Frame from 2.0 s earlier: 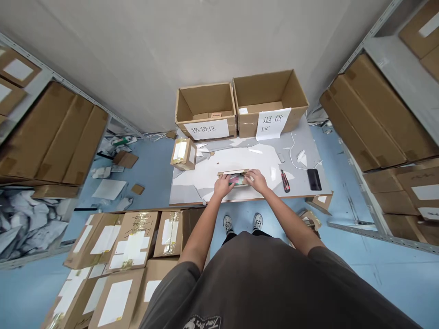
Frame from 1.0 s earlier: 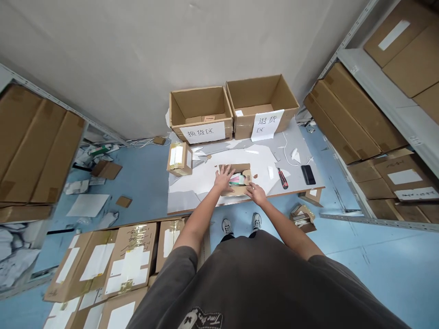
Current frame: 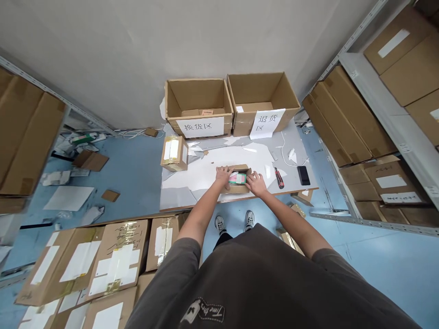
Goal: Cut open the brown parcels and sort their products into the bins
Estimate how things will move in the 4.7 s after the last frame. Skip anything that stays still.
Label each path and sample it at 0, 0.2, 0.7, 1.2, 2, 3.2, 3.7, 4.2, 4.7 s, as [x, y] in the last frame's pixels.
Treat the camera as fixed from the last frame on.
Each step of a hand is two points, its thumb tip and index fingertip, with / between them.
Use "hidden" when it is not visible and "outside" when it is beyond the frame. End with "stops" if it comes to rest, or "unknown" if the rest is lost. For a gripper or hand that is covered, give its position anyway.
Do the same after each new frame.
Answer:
white paper slip: hidden hidden [231, 177] [231, 177] [231, 177] [232, 179] [218, 170] [203, 161] [193, 148]
left hand: [231, 192]/[234, 168] [230, 192]/[234, 168] [230, 182]/[230, 168] [217, 186]/[223, 170] [226, 180]/[223, 172] [236, 186]/[235, 184] unknown

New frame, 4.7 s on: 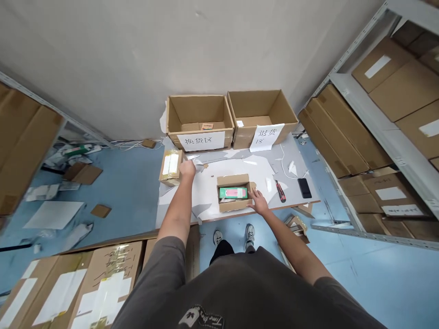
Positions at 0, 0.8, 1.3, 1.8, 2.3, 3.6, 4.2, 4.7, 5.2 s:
green and pink product box: [233, 193] [233, 193] [236, 192] [232, 193] [232, 192] [239, 184] [239, 184] [236, 177] [240, 173]
left hand: [194, 165]/[191, 164] [197, 170]/[189, 161] [232, 193]/[235, 188] [235, 193]/[234, 189] [236, 198]/[236, 189] [236, 195]/[237, 184] [239, 195]/[243, 183] [233, 183]/[219, 167] [235, 179]/[234, 174]
right hand: [247, 205]/[247, 192] [247, 206]/[247, 192] [247, 205]/[247, 191] [246, 206]/[247, 191] [246, 205]/[247, 190] [251, 198]/[255, 179] [248, 194]/[245, 179] stops

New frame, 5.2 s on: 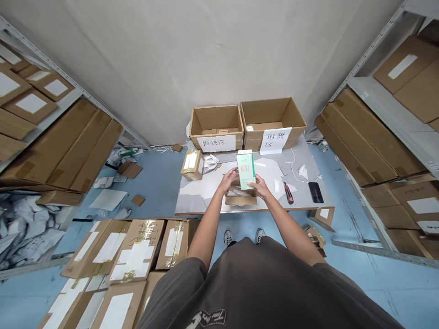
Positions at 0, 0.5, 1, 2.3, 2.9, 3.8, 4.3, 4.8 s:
small brown cardboard parcel: [241, 192] [240, 189] [233, 185] [214, 182] stops
green and pink product box: [246, 170] [251, 170] [251, 169] [255, 166] [253, 165] [252, 172] [254, 172] [250, 169]
left hand: [237, 172]/[239, 169] [236, 204]/[242, 185] [238, 202]/[236, 179] [229, 188]/[215, 182] [246, 170]/[243, 159] [252, 176]/[249, 166] [256, 175]/[244, 162] unknown
right hand: [247, 184]/[248, 176] [252, 183]/[252, 174] [251, 183]/[250, 174] [255, 178]/[254, 171] [254, 179]/[253, 172] [255, 181]/[256, 173] [255, 178]/[259, 172] [251, 179]/[257, 170]

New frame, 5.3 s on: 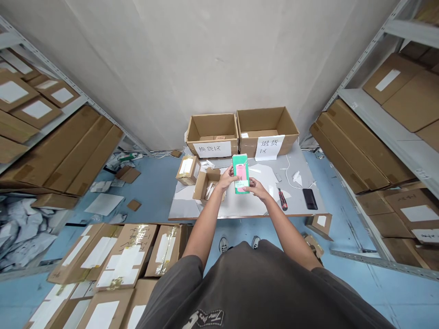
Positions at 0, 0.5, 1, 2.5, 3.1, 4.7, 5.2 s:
green and pink product box: [241, 174] [246, 171] [244, 169] [242, 169] [242, 171] [242, 175] [242, 183]
left hand: [243, 178]/[240, 165] [246, 176]/[235, 162] [248, 176]/[236, 163] [249, 176]/[236, 165] [247, 177]/[237, 166] [239, 181]/[238, 182] [241, 188]/[237, 186]

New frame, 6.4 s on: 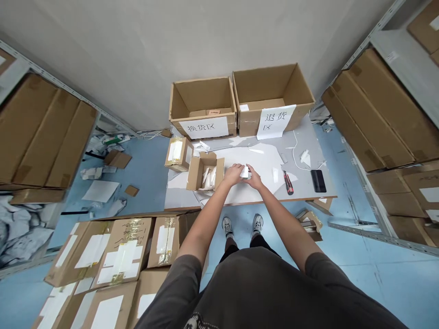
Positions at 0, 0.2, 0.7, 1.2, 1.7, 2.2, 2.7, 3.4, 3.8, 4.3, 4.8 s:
mint green tumbler: hidden hidden hidden [242, 172] [242, 172] [242, 172] [241, 173] [243, 173] [243, 171] [240, 164] [238, 156]
left hand: [241, 178]/[244, 168] [241, 178]/[243, 169] [240, 166]/[242, 159] [238, 171]/[244, 167] [237, 175]/[245, 166] [241, 182]/[245, 166] [242, 181]/[243, 165] [245, 177]/[240, 169] [244, 177]/[239, 169] [242, 168]/[238, 158] [236, 154]/[236, 143]

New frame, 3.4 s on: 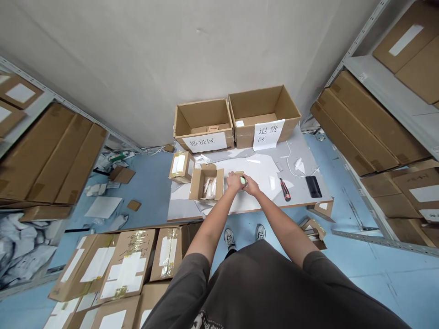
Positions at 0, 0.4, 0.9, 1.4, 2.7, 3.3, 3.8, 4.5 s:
green and pink product box: [242, 184] [242, 183] [240, 184] [240, 183] [240, 194] stops
mint green tumbler: [242, 181] [241, 180] [238, 173] [236, 165] [238, 166] stops
left hand: [244, 185]/[239, 178] [243, 185]/[238, 178] [240, 176]/[236, 167] [233, 164]/[233, 154] [247, 184]/[233, 172] [247, 188]/[235, 172] [247, 183]/[233, 167] [247, 180]/[231, 162]
right hand: [242, 189]/[241, 174] [242, 189]/[241, 175] [239, 188]/[242, 174] [241, 188]/[243, 170] [237, 170]/[240, 150] [241, 168]/[236, 155] [241, 165]/[239, 149] [242, 165]/[242, 147]

